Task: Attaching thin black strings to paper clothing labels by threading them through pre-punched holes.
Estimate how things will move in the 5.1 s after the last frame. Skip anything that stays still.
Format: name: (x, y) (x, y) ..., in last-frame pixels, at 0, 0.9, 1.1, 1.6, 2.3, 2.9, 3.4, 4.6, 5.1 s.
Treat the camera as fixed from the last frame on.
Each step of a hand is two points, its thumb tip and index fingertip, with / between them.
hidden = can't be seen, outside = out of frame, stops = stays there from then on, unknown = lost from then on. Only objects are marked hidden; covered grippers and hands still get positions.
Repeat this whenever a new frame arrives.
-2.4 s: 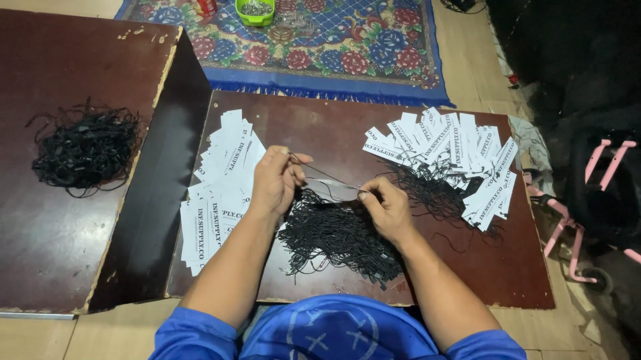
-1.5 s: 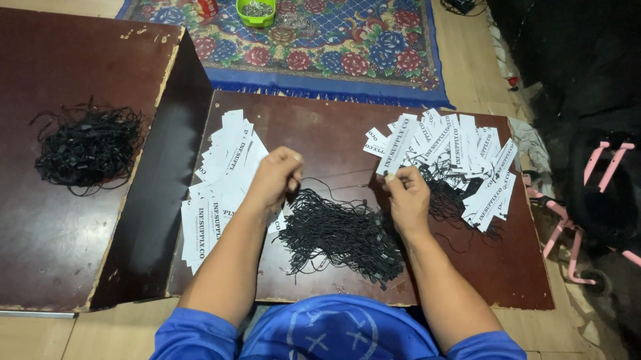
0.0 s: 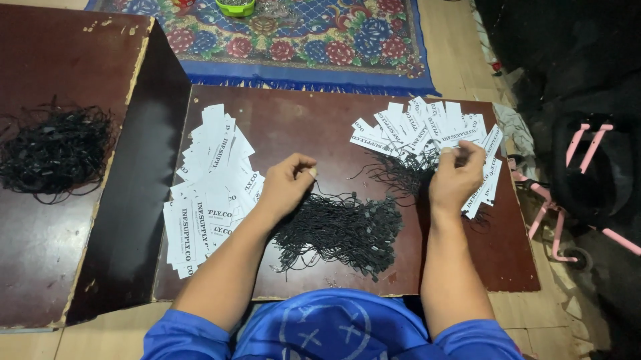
thin black string: hidden (343, 182) (345, 184) (344, 187) (347, 185) (331, 186) (334, 178) (334, 180) (335, 184)
left hand: (312, 171)/(315, 164) (331, 187)/(333, 169) (339, 202)/(343, 179) (340, 203)/(339, 201) (340, 201)/(338, 200) (312, 167)/(308, 173) (311, 169)/(307, 172) (320, 175)/(326, 168) (329, 185)/(329, 181)
right hand: (450, 154)/(460, 144) (359, 181)/(361, 183) (350, 187)/(351, 187) (348, 189)/(350, 190) (362, 180)/(358, 178) (351, 202)/(350, 201) (367, 178)/(362, 177) (342, 186)/(342, 166) (344, 188)/(346, 169)

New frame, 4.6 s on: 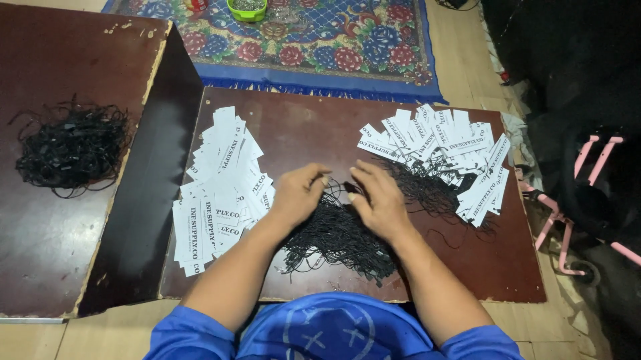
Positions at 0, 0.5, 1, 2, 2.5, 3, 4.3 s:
thin black string: (340, 185) (341, 189) (349, 190) (349, 193) (356, 188) stops
left hand: (327, 180)/(333, 173) (335, 190)/(335, 186) (344, 198)/(351, 184) (343, 199)/(351, 184) (282, 149)/(278, 140) (234, 150)/(217, 148) (221, 144)/(215, 136)
right hand: (348, 192)/(348, 171) (350, 193)/(352, 175) (347, 201)/(349, 197) (347, 199)/(352, 200) (357, 189)/(358, 191) stops

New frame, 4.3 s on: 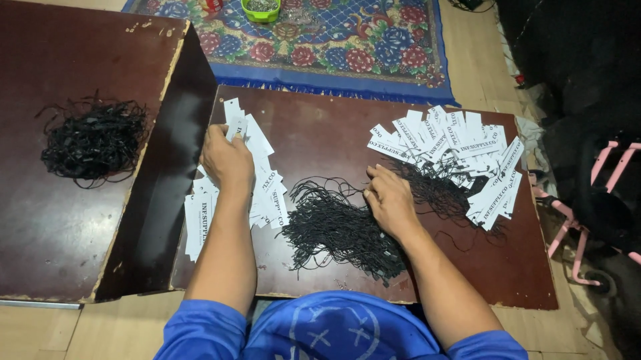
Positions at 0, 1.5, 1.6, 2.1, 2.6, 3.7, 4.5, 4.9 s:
white printed paper label: (235, 135) (263, 137) (271, 139) (323, 171) (337, 187) (346, 199) (349, 215) (344, 222)
left hand: (233, 141)/(227, 132) (261, 138)/(261, 123) (272, 137)/(276, 122) (330, 170)/(332, 144) (340, 176)/(348, 163) (352, 191)/(361, 176) (352, 193)/(359, 189) (350, 196)/(353, 199)

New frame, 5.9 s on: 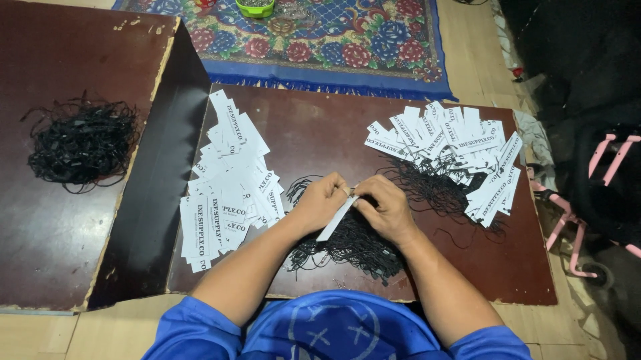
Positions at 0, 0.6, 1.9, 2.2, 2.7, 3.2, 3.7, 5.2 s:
white printed paper label: (338, 218) (355, 167) (381, 149) (391, 144) (402, 140) (452, 123) (431, 135) (431, 135)
thin black string: (353, 191) (345, 178) (361, 184) (368, 181) (376, 178) (414, 169) hidden hidden
left hand: (342, 190)/(346, 195) (322, 165)/(323, 166) (336, 195)/(335, 190) (339, 193)/(335, 193) (336, 191)/(333, 192) (334, 182)/(332, 177) (332, 178)/(329, 174) (340, 185)/(338, 182)
right hand: (354, 197)/(353, 194) (367, 184)/(372, 186) (385, 172)/(387, 175) (394, 168)/(395, 170) (410, 165)/(414, 159) (432, 160)/(442, 143) (441, 160)/(457, 143) (383, 198)/(383, 196)

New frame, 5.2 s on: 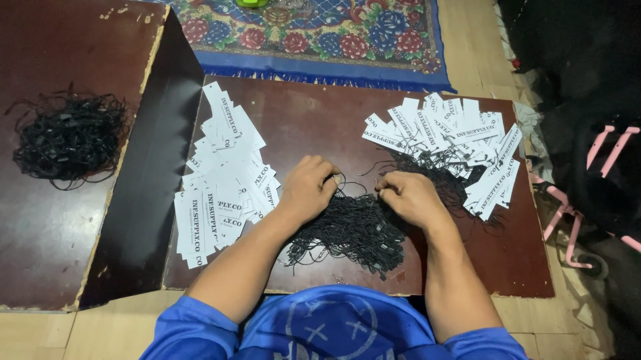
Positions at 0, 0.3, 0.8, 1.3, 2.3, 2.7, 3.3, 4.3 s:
thin black string: (359, 184) (357, 185) (360, 184) (361, 184) (342, 165) (339, 170) (349, 179) (351, 183)
left hand: (338, 179)/(336, 176) (338, 178)/(336, 174) (338, 179)/(338, 175) (351, 194)/(353, 191) (299, 149)/(294, 153) (300, 147)/(295, 154) (340, 179)/(338, 184) (350, 188)/(346, 195)
right hand: (381, 192)/(381, 190) (373, 203)/(379, 199) (377, 191)/(380, 188) (374, 183)/(370, 179) (394, 180)/(387, 176) (382, 184)/(377, 179) (354, 190)/(354, 182) (351, 193)/(352, 193)

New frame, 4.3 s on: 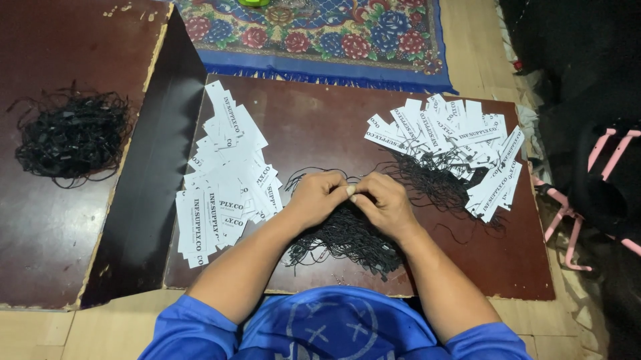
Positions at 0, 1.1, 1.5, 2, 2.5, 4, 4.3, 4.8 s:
left hand: (351, 188)/(347, 196) (349, 190)/(347, 194) (349, 189)/(347, 195) (348, 191)/(346, 194) (349, 191)/(346, 194) (246, 132)/(216, 125) (237, 138)/(220, 133) (236, 138)/(219, 135)

